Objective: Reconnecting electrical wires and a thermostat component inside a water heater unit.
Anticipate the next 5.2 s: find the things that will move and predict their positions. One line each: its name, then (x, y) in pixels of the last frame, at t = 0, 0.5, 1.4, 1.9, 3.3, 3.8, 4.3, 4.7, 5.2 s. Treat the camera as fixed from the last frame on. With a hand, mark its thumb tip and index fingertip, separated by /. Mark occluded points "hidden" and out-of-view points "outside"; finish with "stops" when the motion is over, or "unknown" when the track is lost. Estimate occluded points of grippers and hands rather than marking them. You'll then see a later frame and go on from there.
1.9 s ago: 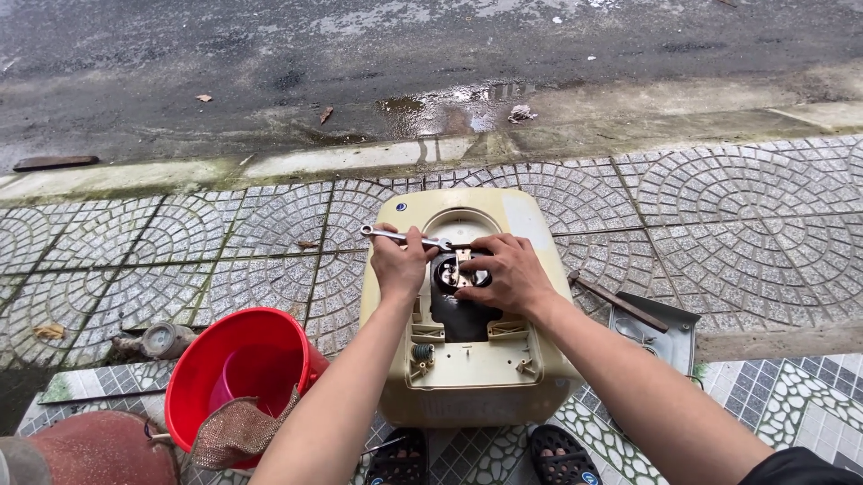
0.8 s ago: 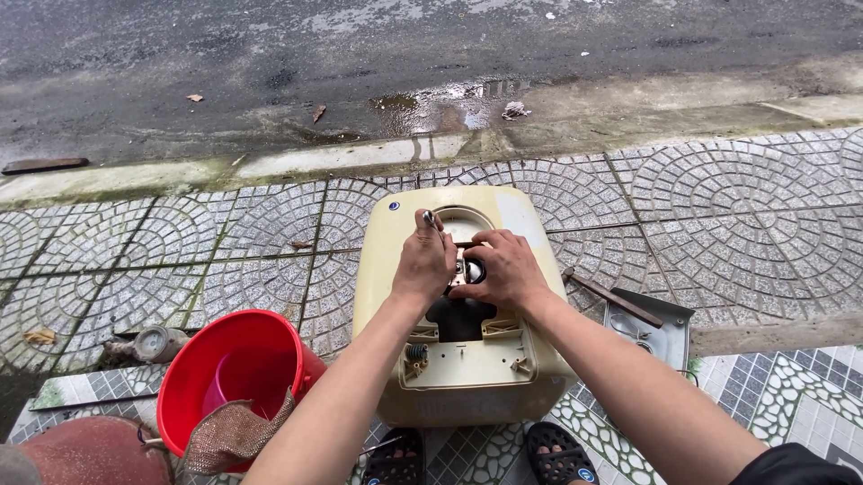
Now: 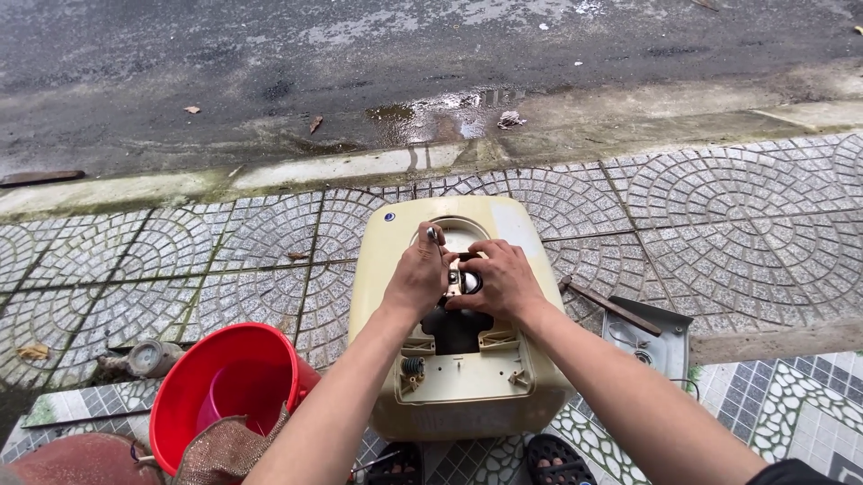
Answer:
silver combination wrench: (438, 244) (458, 238) (458, 244) (438, 238) (391, 252) (419, 252) (461, 246) (454, 249) (462, 253)
left hand: (452, 252)/(441, 243) (465, 252)/(457, 241) (467, 258)/(456, 246) (458, 248)/(443, 240) (396, 239)/(385, 246) (446, 254)/(426, 254) (468, 255)/(456, 254) (466, 254)/(461, 259) (469, 259)/(463, 263)
right hand: (446, 305)/(460, 269) (448, 305)/(464, 277) (447, 307)/(462, 277) (448, 305)/(462, 274) (444, 278)/(449, 277) (448, 296)/(454, 265) stops

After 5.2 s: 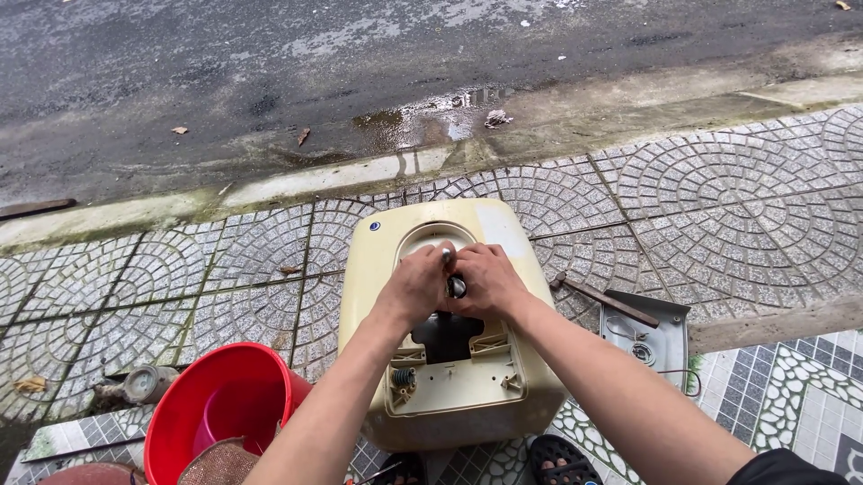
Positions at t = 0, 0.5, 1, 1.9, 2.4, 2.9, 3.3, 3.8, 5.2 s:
silver combination wrench: (446, 259) (381, 261) (411, 255) (434, 249) (450, 256) (393, 252) (393, 258) (442, 255) (420, 244)
left hand: (454, 265)/(448, 268) (381, 246)/(375, 255) (436, 257)/(418, 259) (448, 259)/(438, 257) (454, 266)/(446, 264) (404, 239)/(394, 249) (411, 252)/(401, 257) (459, 267)/(442, 262) (442, 247)/(429, 252)
right hand: (437, 305)/(449, 281) (440, 285)/(440, 278) (437, 307)/(439, 261) (436, 310)/(450, 273) (440, 305)/(452, 281) (443, 292)/(441, 279) (442, 286)/(445, 281) (436, 310)/(449, 272) (437, 309)/(444, 272)

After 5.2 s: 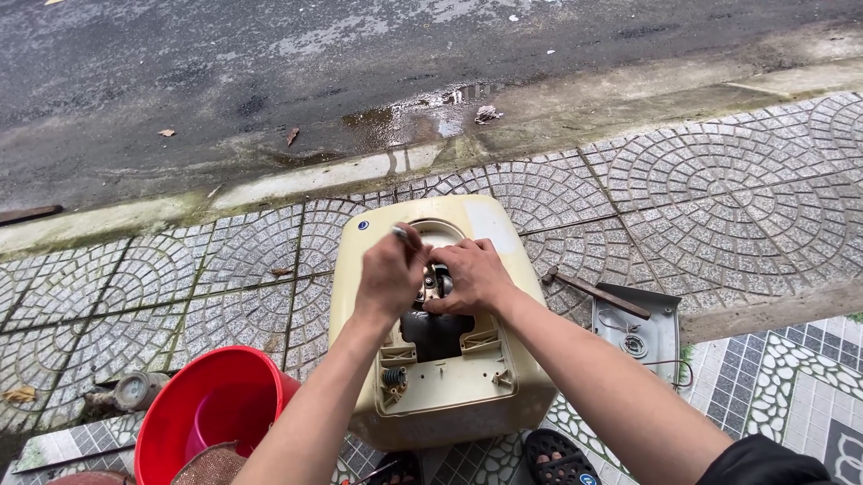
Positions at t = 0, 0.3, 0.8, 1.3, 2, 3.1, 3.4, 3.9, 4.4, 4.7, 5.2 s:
silver combination wrench: (407, 242) (384, 249) (392, 250) (431, 257) (423, 255) (415, 249) (422, 253) (417, 251) (390, 249) (379, 264) (381, 265)
left hand: (430, 245)/(417, 250) (396, 236)/(384, 245) (414, 250)/(400, 254) (444, 263)/(439, 266) (442, 266)/(428, 261) (436, 259)/(420, 257) (437, 262)/(427, 261) (433, 263)/(426, 260) (410, 246)/(401, 248) (378, 250)/(371, 256) (395, 257)/(386, 263)
right hand: (427, 307)/(433, 270) (431, 285)/(432, 275) (427, 299)/(429, 263) (425, 309)/(435, 264) (425, 312)/(434, 260) (427, 304)/(433, 269) (422, 310)/(439, 271) (421, 309)/(439, 276) (422, 304)/(431, 273) (430, 286)/(430, 278) (429, 301)/(431, 264)

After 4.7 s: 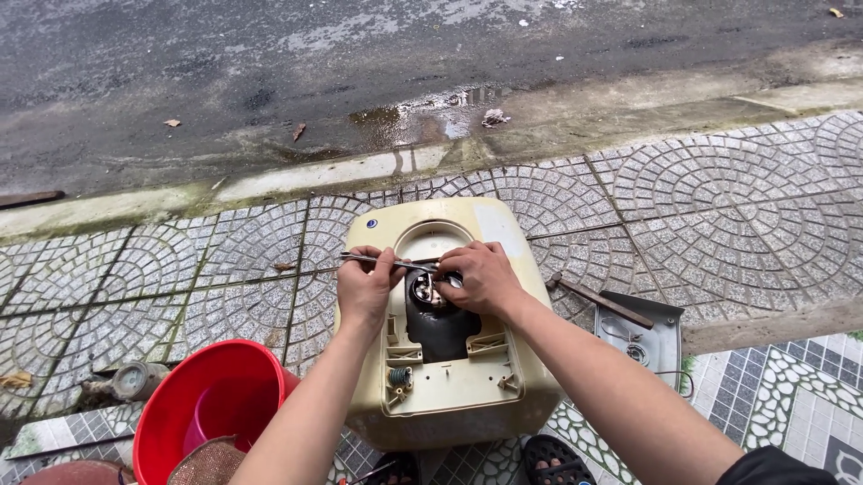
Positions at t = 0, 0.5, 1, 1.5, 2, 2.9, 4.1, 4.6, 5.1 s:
silver combination wrench: (388, 263) (391, 264) (414, 273) (392, 261) (391, 264) (410, 273) (423, 278) (400, 271) (410, 273)
left hand: (389, 248)/(380, 255) (405, 257)/(396, 262) (431, 267)/(418, 269) (397, 247)/(388, 256) (399, 251)/(388, 261) (436, 274)/(420, 273) (440, 278)/(429, 279) (426, 267)/(410, 272) (435, 271)/(418, 273)
right hand: (439, 287)/(438, 279) (437, 302)/(441, 265) (433, 307)/(442, 264) (441, 293)/(442, 273) (436, 295)/(438, 271) (432, 307)/(439, 268) (434, 306)/(439, 270) (440, 285)/(440, 278) (433, 298)/(437, 267)

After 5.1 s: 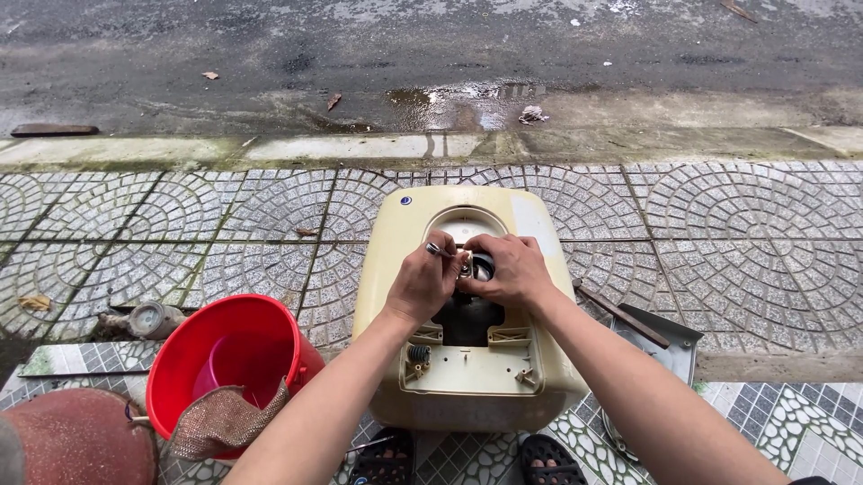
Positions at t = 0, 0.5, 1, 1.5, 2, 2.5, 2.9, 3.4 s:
silver combination wrench: (442, 253) (422, 240) (442, 252) (441, 254) (422, 247) (410, 246) (417, 251) (428, 252)
left hand: (468, 255)/(451, 254) (437, 233)/(425, 239) (466, 254)/(452, 254) (463, 259)/(454, 257) (443, 241)/(432, 245) (429, 241)/(419, 244) (441, 248)/(430, 250) (446, 251)/(435, 250)
right hand: (461, 282)/(468, 252) (474, 279)/(474, 239) (462, 292)/(467, 238) (461, 301)/(460, 245) (467, 265)/(465, 250) (461, 264)/(451, 242) (477, 278)/(484, 234) (450, 294)/(456, 247)

